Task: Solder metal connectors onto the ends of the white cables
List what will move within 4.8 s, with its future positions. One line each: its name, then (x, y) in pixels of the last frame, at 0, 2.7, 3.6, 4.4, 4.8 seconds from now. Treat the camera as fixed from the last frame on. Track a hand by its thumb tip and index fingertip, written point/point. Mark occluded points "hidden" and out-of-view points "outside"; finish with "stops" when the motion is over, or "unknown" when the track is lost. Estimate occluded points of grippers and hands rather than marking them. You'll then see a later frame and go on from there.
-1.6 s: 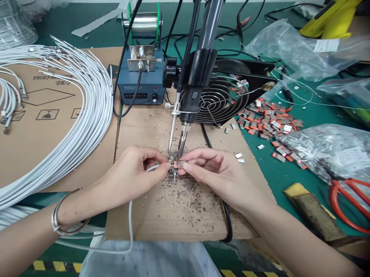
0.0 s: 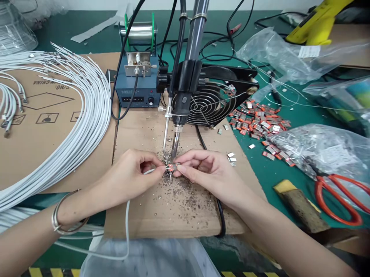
white cable: hidden outside outside (162, 275) outside
left hand: (163, 168)/(165, 175) outside outside outside outside
right hand: (175, 168)/(175, 164) outside outside (165, 273)/outside outside

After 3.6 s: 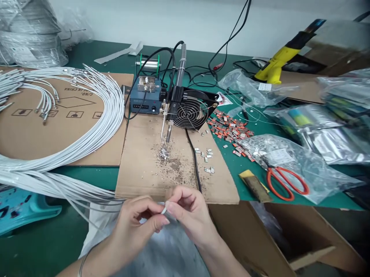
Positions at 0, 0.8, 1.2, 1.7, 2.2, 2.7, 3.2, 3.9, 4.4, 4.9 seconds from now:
white cable: (164, 211) (158, 206) (160, 213) (154, 237) (166, 209) (167, 208) (151, 201) (128, 191) (136, 183) (138, 180)
left hand: (168, 218)/(164, 225) (162, 210)/(163, 216) (159, 212)/(162, 233) (173, 217)/(173, 228) (169, 213)/(167, 217) (169, 210)/(163, 217) (153, 202)/(153, 200) (154, 160)/(151, 165) (164, 148)/(161, 153) (164, 147)/(163, 151)
right hand: (168, 200)/(176, 209) (160, 201)/(162, 213) (164, 211)/(163, 214) (173, 212)/(174, 217) (169, 208)/(171, 211) (189, 191)/(192, 202) (246, 170)/(244, 166) unknown

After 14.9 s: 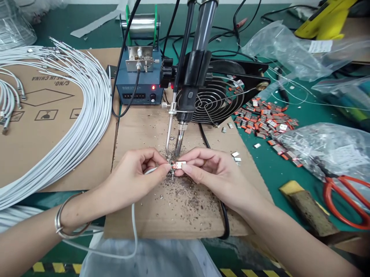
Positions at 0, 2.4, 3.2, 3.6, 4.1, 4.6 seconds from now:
right hand: (179, 168)/(179, 164) outside/(227, 254) outside outside outside outside

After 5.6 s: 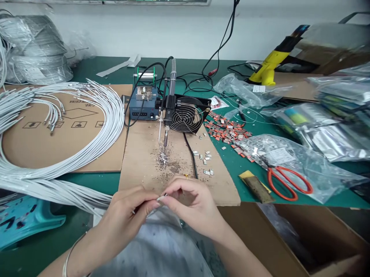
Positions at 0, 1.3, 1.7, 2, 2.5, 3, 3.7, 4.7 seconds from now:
white cable: (160, 199) (129, 198) (127, 192) (126, 184) (127, 182) (129, 180) stops
orange and silver connector: hidden hidden (232, 135) (190, 152) (167, 152) stops
left hand: (155, 200)/(162, 202) (149, 175)/(145, 175) (152, 165)/(152, 167) (162, 155)/(159, 160) stops
right hand: (159, 197)/(164, 202) (225, 131)/(227, 136) (228, 136)/(231, 138) (189, 153)/(190, 154) (165, 151)/(166, 152) (166, 150)/(167, 150) stops

